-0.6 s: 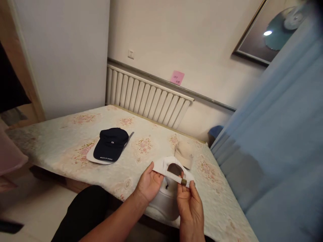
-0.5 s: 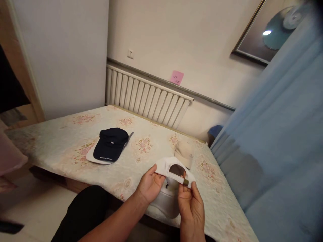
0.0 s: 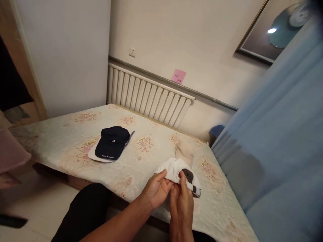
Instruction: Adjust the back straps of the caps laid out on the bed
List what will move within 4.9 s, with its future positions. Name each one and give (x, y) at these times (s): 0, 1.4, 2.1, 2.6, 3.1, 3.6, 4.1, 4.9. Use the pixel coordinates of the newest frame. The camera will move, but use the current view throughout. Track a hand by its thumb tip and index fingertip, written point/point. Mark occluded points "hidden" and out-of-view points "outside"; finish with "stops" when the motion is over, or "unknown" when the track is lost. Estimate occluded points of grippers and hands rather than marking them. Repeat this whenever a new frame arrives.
white baseball cap: (177, 175) (169, 173) (170, 177) (173, 177) (172, 176) (172, 181) (169, 180) (168, 192)
left hand: (167, 169)/(170, 164) (155, 165)/(158, 160) (163, 172)/(167, 166) (157, 169)/(158, 157) (152, 167)/(162, 161) (145, 165)/(162, 167) (148, 167)/(161, 167) (157, 176)/(170, 182)
right hand: (183, 175)/(180, 170) (184, 178)/(185, 171) (177, 180)/(177, 174) (183, 182)/(189, 173) (180, 180)/(187, 172) (185, 183)/(183, 176) (180, 183)/(174, 178) (175, 188)/(169, 187)

